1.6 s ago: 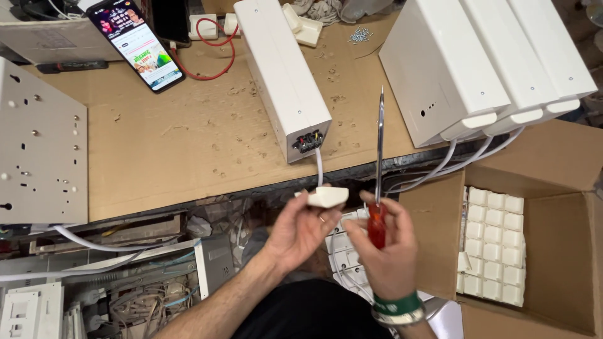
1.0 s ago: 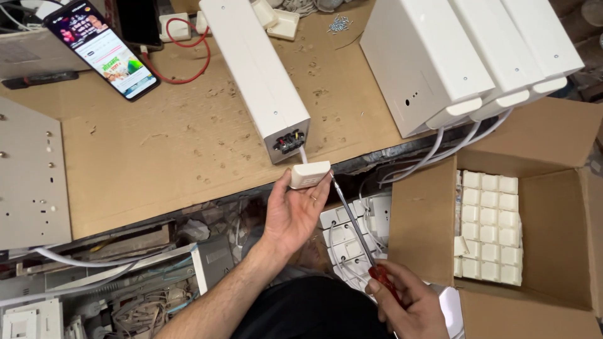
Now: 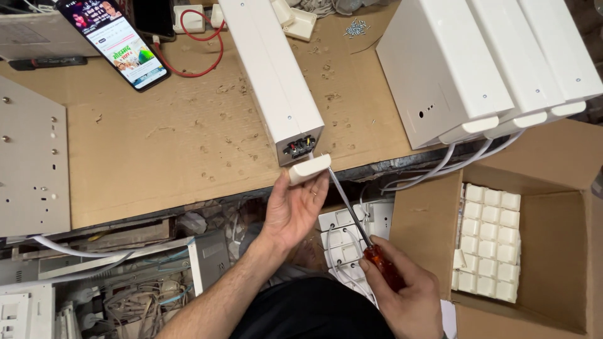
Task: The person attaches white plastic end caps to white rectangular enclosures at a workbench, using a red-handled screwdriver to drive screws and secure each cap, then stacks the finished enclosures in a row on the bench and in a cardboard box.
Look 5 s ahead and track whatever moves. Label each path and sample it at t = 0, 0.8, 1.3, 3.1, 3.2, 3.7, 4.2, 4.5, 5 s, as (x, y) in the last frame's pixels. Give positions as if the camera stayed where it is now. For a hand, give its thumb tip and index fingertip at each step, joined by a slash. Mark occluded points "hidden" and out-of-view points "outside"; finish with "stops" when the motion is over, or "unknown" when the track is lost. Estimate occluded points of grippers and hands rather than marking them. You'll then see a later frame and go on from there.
red-handled screwdriver: (367, 242) (362, 222) (362, 222) (351, 215) (349, 223) (356, 228) (359, 229) (360, 221) (366, 224)
white plastic end cap: (309, 169) (303, 148) (298, 144) (307, 148) stops
left hand: (285, 172)/(313, 161) (278, 151)/(314, 142) (285, 156)/(323, 150) (323, 161)/(331, 164) (323, 160)/(332, 164) (327, 195)/(324, 191) (299, 20)/outside (286, 15)/outside (291, 18)/outside
right hand: (366, 267)/(374, 241) (368, 243)/(374, 225) (371, 238)/(371, 226) (349, 241)/(360, 227) (358, 240)/(350, 233) (364, 247)/(366, 233) (375, 238)/(360, 244) (372, 233)/(366, 233) (380, 228)/(370, 241)

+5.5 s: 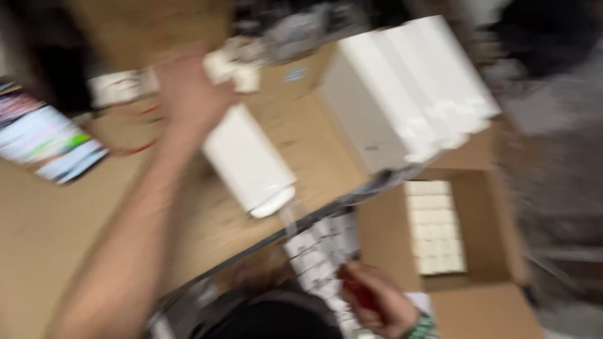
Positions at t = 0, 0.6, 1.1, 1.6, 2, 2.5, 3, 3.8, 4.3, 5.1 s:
red-handled screwdriver: (345, 269) (338, 268) (343, 273) (352, 277) (346, 276) (331, 268) (339, 270) (335, 264) (336, 163) (366, 191)
left hand: (234, 81)/(206, 49) (225, 87)/(200, 65) (230, 92)/(202, 70) (232, 92)/(208, 71) (229, 94)/(205, 70) (221, 85)/(205, 66) (198, 88)/(179, 63) (200, 88)/(182, 71) (206, 82)/(187, 69) (247, 160)/(239, 156)
right hand: (356, 270)/(349, 277) (347, 280)/(346, 276) (357, 276)/(355, 284) (354, 290)/(350, 288) (355, 285)/(347, 285) (337, 279)/(339, 273) (348, 264)/(342, 276) (346, 257)/(330, 277) (328, 173)/(332, 169) (338, 203)/(338, 200)

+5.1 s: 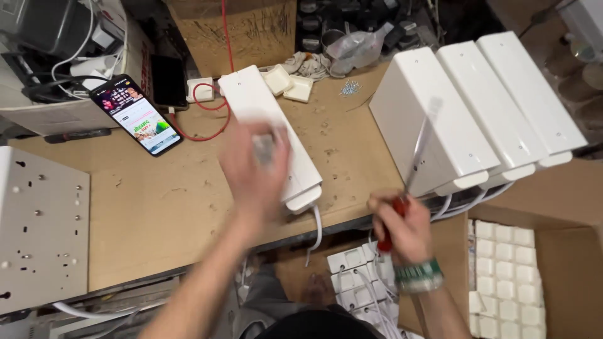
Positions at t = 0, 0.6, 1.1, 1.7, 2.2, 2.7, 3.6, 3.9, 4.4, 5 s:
red-handled screwdriver: (404, 194) (369, 271) (346, 313) (350, 314) (370, 294) (408, 283) (388, 297) (387, 295) (387, 291) (387, 279)
white plastic end cap: (303, 200) (303, 200) (303, 200) (303, 200) (303, 200) (348, 188) (351, 204) stops
white rectangular enclosure: (270, 130) (270, 130) (270, 130) (270, 130) (270, 130) (310, 140) (310, 154) stops
left hand: (286, 138)/(279, 133) (320, 260)/(325, 255) (264, 239)/(278, 239) (278, 240)/(287, 239) (244, 145)/(212, 128) (327, 79)/(308, 54) (331, 231)/(331, 218) (336, 231)/(335, 216) (336, 232)/(335, 215) (339, 235)/(337, 216)
right hand: (373, 201)/(374, 199) (347, 287)/(340, 274) (350, 336)/(345, 302) (356, 336)/(352, 303) (373, 313)/(369, 287) (407, 301)/(408, 279) (388, 317)/(391, 295) (386, 313)/(389, 292) (388, 311)/(390, 289) (388, 298)/(391, 278)

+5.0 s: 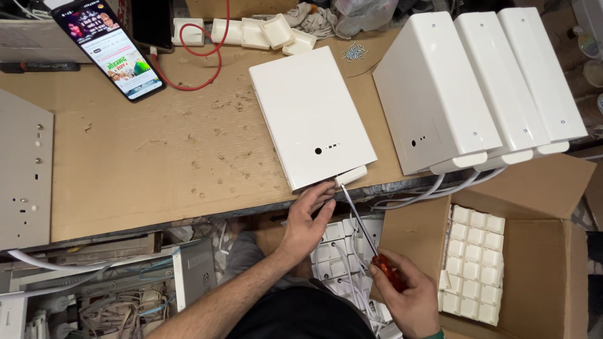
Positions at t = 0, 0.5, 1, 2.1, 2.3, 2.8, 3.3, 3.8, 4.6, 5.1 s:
red-handled screwdriver: (376, 253) (373, 250) (373, 253) (365, 254) (363, 253) (359, 257) (363, 255) stops
left hand: (333, 204)/(333, 184) (340, 212)/(335, 187) (335, 75)/(302, 43) (334, 75)/(303, 45) (333, 72)/(301, 43) (331, 73)/(300, 45) (327, 74)/(296, 48) stops
right hand: (374, 271)/(379, 252) (374, 269)/(384, 259) (380, 265)/(375, 264) (378, 259)/(368, 261) (379, 262)/(366, 268) (374, 267)/(364, 267) (366, 268)/(364, 263) (377, 262)/(365, 265) (370, 268)/(365, 264) (367, 266)/(368, 263)

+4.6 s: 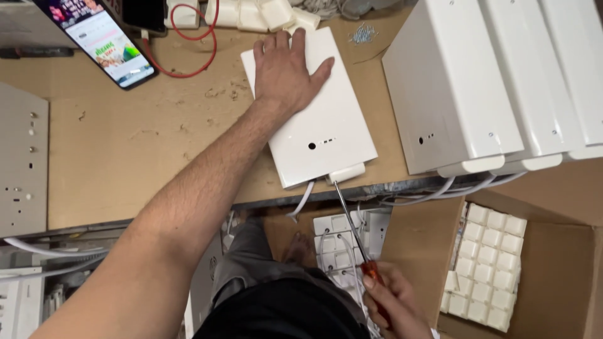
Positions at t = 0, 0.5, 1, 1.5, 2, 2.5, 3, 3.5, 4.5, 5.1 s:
right hand: (373, 277)/(368, 270) (370, 274)/(372, 271) (379, 273)/(382, 263) (379, 267)/(368, 269) (381, 274)/(371, 284) (377, 275)/(370, 270) (372, 273)/(369, 268) (377, 266)/(373, 261) (383, 263)/(368, 265) (373, 271)/(372, 265)

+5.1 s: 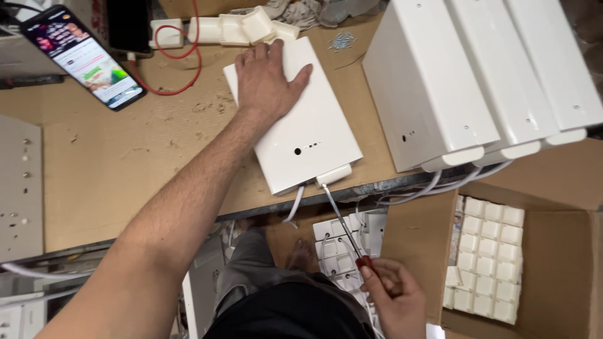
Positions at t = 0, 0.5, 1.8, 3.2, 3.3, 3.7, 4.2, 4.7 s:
red-handled screwdriver: (360, 255) (355, 257) (356, 256) hidden hidden (340, 183) (380, 269) (383, 263)
white plastic end cap: (334, 175) (334, 175) (334, 175) hidden hidden (323, 197) (304, 198) (299, 193)
white rectangular enclosure: (294, 116) (294, 116) (294, 116) (285, 106) (289, 131) (263, 127) (254, 129) (250, 129)
left hand: (307, 70)/(274, 44) (307, 68)/(273, 41) (305, 69)/(270, 42) (263, 68)/(249, 54) (256, 76)/(233, 59) (189, 67)/(195, 73) (232, 51)/(209, 38) (227, 49)/(205, 38)
right hand: (362, 271)/(361, 265) (365, 266)/(363, 262) (374, 259)/(364, 266) unknown

